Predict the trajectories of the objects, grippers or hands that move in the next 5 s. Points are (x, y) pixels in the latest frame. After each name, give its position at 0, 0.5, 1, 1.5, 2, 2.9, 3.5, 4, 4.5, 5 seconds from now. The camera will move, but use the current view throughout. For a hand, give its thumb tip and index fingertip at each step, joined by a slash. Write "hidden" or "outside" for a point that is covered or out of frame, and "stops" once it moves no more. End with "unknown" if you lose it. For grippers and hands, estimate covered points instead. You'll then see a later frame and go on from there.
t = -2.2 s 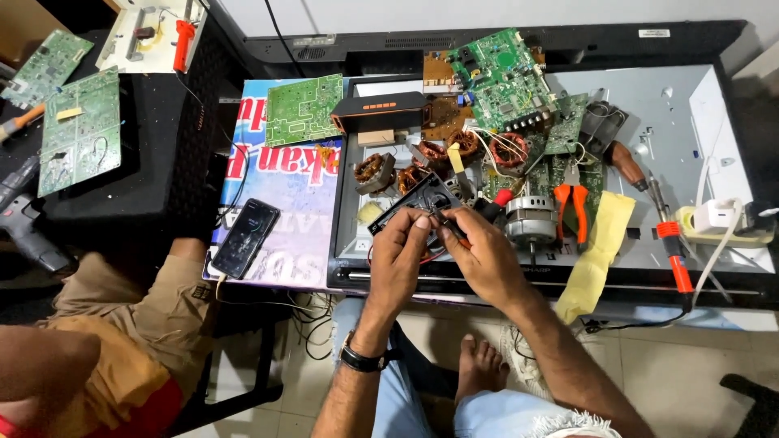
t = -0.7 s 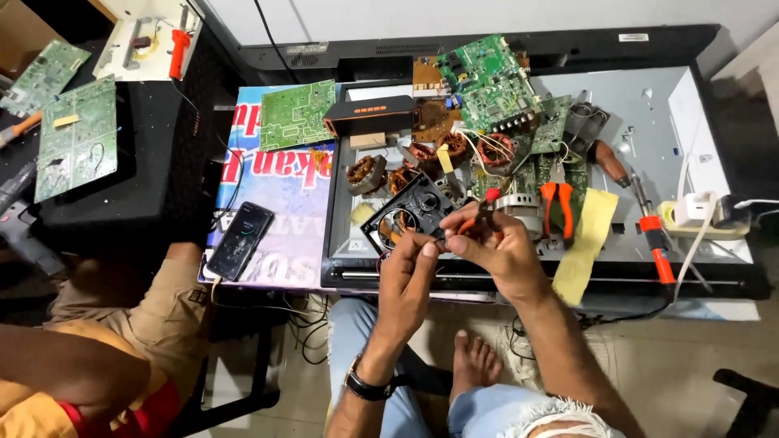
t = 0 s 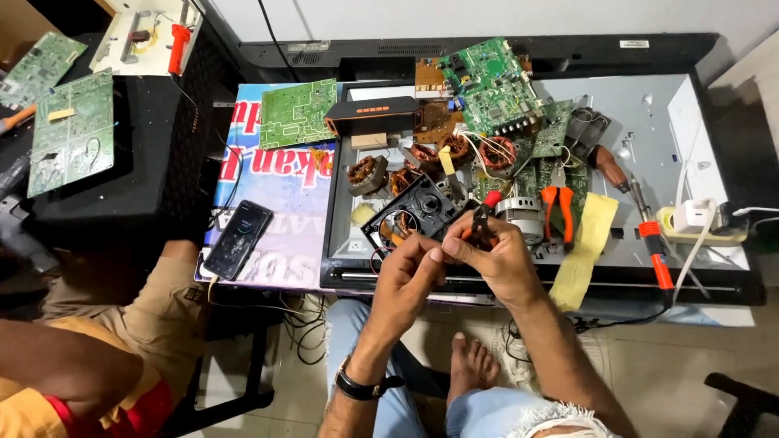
small orange-handled wire cutters: (478, 227) (479, 228) (476, 231) (495, 222) (474, 237) (481, 233) (482, 232) (482, 232) (500, 225) (475, 232)
thin red and black wire lead: (438, 248) (439, 248) (442, 258) (444, 254) (441, 262) (444, 253) (451, 255) (449, 256) (424, 251) (375, 278)
left hand: (437, 251)/(449, 258) (440, 251)/(453, 264) (447, 271)/(442, 274) (438, 266)/(431, 270) (448, 274)/(444, 276) (436, 265)/(439, 264) (448, 263)/(451, 275) (446, 270)/(442, 271) (416, 266)/(412, 264) (316, 171)/(319, 168)
right hand: (442, 245)/(447, 243) (440, 247)/(446, 245) (443, 250)/(448, 251) (459, 232)/(462, 237) (443, 256)/(447, 252) (447, 246)/(450, 246) (449, 245)/(449, 248) (448, 245)/(451, 250) (467, 226)/(470, 230) (449, 241)/(450, 239)

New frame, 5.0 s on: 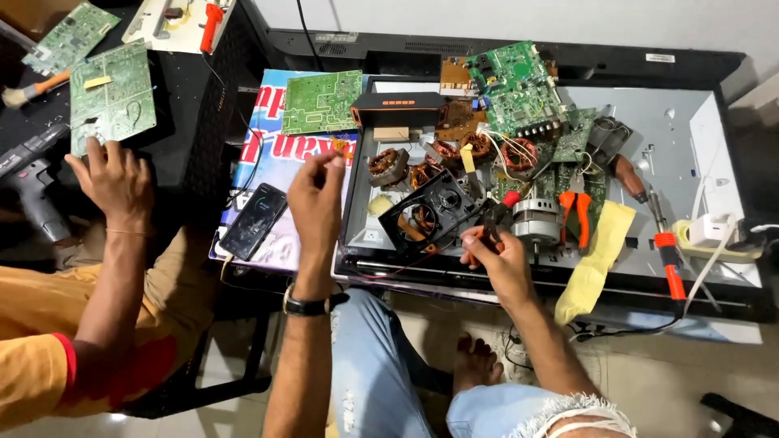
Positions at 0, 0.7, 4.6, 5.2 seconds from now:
small orange-handled wire cutters: (489, 231) (331, 354) (428, 370) (425, 344)
left hand: (339, 158)/(341, 156) (666, 348)/(684, 346) (592, 385)/(598, 383) (383, 211)/(385, 208)
right hand: (463, 239)/(464, 237) (341, 361)/(333, 372) (432, 392)/(431, 392) (422, 353)/(423, 353)

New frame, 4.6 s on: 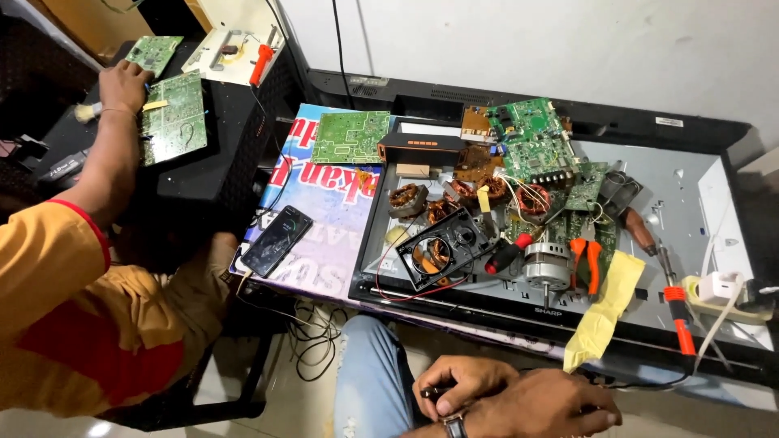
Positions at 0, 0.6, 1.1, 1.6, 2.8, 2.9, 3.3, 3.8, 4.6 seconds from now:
small orange-handled wire cutters: (435, 392) (426, 375) (424, 373) (428, 391) (509, 303) (509, 301) (511, 301) (499, 313) (505, 312)
thin red and black wire lead: (408, 296) (408, 296) (439, 290) (436, 303) (475, 324) (474, 324) (482, 319) (481, 327) (476, 321)
left hand: (598, 420)/(603, 421) (404, 233)/(406, 231) (412, 226)/(404, 219) (404, 226)/(404, 237) (467, 310)/(470, 300) (466, 305)/(469, 307) (474, 315)/(468, 314) (464, 320)/(462, 317) (446, 309)/(445, 306)
right hand: (438, 413)/(436, 416) (422, 383)/(423, 384) (421, 383)/(419, 386) (424, 404)/(422, 403) (473, 306)/(478, 307) (476, 305)/(481, 308) (482, 306)/(488, 309) (472, 312)/(482, 320) (482, 312)/(487, 321)

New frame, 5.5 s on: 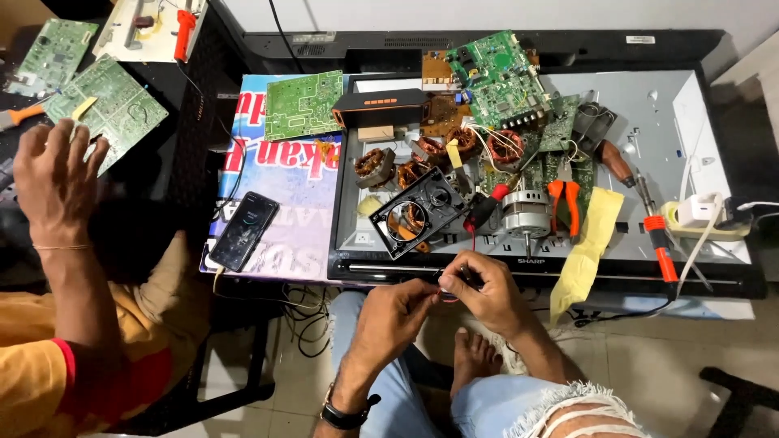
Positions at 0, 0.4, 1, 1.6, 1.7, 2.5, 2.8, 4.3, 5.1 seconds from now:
small orange-handled wire cutters: (471, 279) (467, 277) (485, 253) (464, 264) (465, 258) (506, 253) (503, 251) stops
copper-wound motor stator: (375, 165) (375, 165) (375, 165) (375, 165) (375, 165) (384, 157) hidden (361, 196) (353, 203)
left hand: (433, 304)/(434, 301) (430, 302)/(427, 297) (427, 287)/(425, 282) (441, 235)/(444, 228) (447, 235)/(450, 226) (388, 144)/(386, 138) (386, 134)/(371, 130) (349, 194)/(354, 186) (341, 207)/(343, 200)
right hand: (442, 282)/(447, 283) (442, 280)/(448, 284) (457, 257)/(461, 261) (437, 267)/(435, 258) (440, 262)/(440, 259) (488, 250)/(485, 248) (484, 249)/(480, 248) (477, 245)/(474, 249) (477, 245)/(475, 248)

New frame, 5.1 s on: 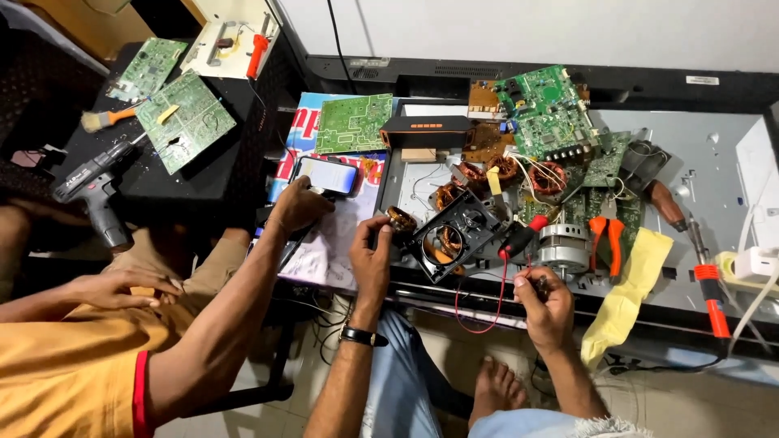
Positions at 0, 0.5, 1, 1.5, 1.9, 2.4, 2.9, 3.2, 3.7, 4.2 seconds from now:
copper-wound motor stator: (399, 224) (399, 222) (390, 222) (376, 221) (381, 223) (382, 222) (394, 211) (401, 210) (403, 212) (408, 213)
left hand: (387, 226)/(390, 220) (411, 231)/(380, 205) (394, 225)/(364, 205) (361, 221)/(350, 209) (371, 221)/(355, 206) (374, 220)/(358, 206) (405, 216)/(389, 197) (413, 218)/(400, 195) (400, 233)/(389, 203) (313, 372)/(317, 369)

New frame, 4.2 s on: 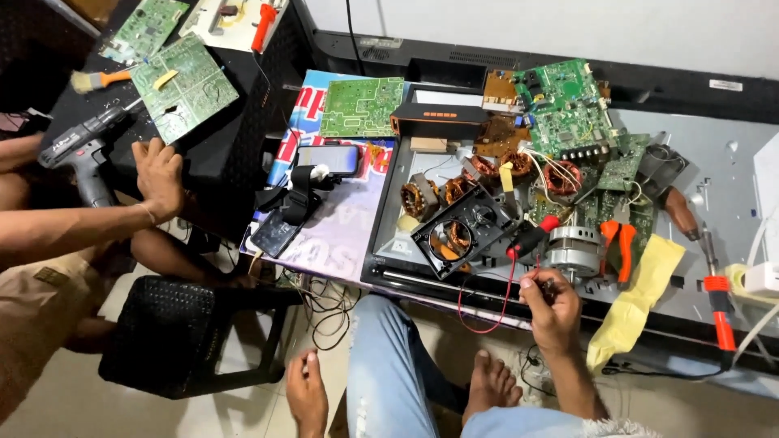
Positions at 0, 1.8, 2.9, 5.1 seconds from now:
small orange-handled wire cutters: (547, 290) (532, 275) outside hidden
thin red and black wire lead: (486, 331) (482, 322) outside hidden
black plastic housing with round cutout: (461, 232) (461, 232) (461, 232) (464, 254)
left hand: (314, 358)/(317, 355) (486, 353)/(514, 363) (458, 382)/(475, 387) (451, 236)/(454, 232)
right hand: (526, 284)/(523, 285) (513, 271)/(507, 268) outside unknown

